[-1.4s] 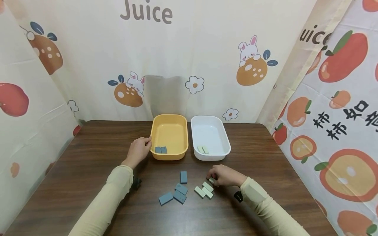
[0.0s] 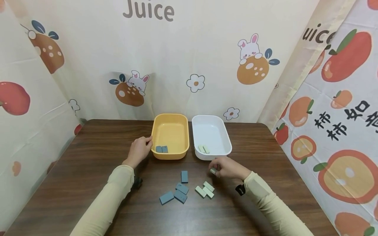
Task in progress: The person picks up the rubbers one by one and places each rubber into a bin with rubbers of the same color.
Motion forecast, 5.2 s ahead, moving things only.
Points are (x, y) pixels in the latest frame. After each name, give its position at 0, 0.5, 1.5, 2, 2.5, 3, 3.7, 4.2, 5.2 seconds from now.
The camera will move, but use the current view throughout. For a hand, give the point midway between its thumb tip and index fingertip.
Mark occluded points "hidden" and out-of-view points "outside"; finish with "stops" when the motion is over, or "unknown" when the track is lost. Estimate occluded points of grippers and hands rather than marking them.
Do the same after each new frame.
light green rubber: (213, 171) (213, 167) (213, 156) (214, 151) (215, 148) (214, 146) (210, 148) stops
right hand: (214, 174) (213, 169) (213, 158) (213, 151) (215, 148) (213, 147) (211, 149) (210, 149) (215, 142)

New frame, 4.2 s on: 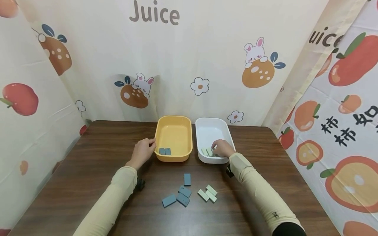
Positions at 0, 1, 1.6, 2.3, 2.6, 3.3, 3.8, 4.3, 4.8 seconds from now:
right hand: (213, 152) (219, 145) (227, 143) (235, 144) (236, 146) stops

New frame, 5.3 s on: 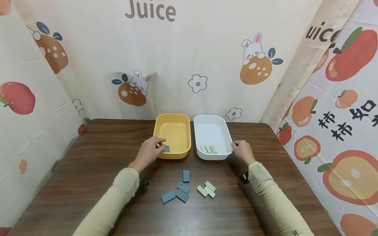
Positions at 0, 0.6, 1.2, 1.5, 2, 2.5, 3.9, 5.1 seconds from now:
left hand: (165, 144) (173, 150) (180, 158) (184, 164) (186, 171) (188, 179) (190, 180) (189, 171)

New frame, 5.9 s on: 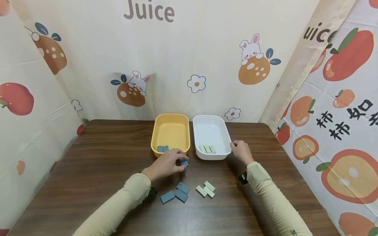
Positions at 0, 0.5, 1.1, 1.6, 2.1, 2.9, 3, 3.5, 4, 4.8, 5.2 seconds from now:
blue-gray rubber: (184, 163) (183, 159) (179, 151) (177, 147) (174, 145) (173, 147) stops
left hand: (187, 165) (185, 161) (182, 153) (179, 148) (176, 146) (176, 149) (177, 149) (176, 150) (176, 146) (173, 141) (171, 139)

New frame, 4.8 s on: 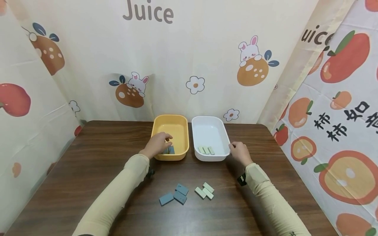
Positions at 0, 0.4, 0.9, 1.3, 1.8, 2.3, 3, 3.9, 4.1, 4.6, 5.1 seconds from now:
left hand: (172, 142) (170, 140) (167, 140) (165, 139) (160, 136) (153, 136) (149, 140) stops

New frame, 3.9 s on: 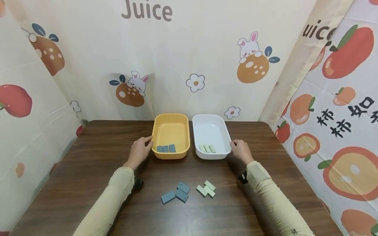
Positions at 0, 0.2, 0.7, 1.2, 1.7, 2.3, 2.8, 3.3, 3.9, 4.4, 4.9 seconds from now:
right hand: (231, 145) (231, 144) (231, 144) (232, 142) (232, 141) (222, 150) (216, 159) (212, 166) (210, 171) (207, 178) (205, 181)

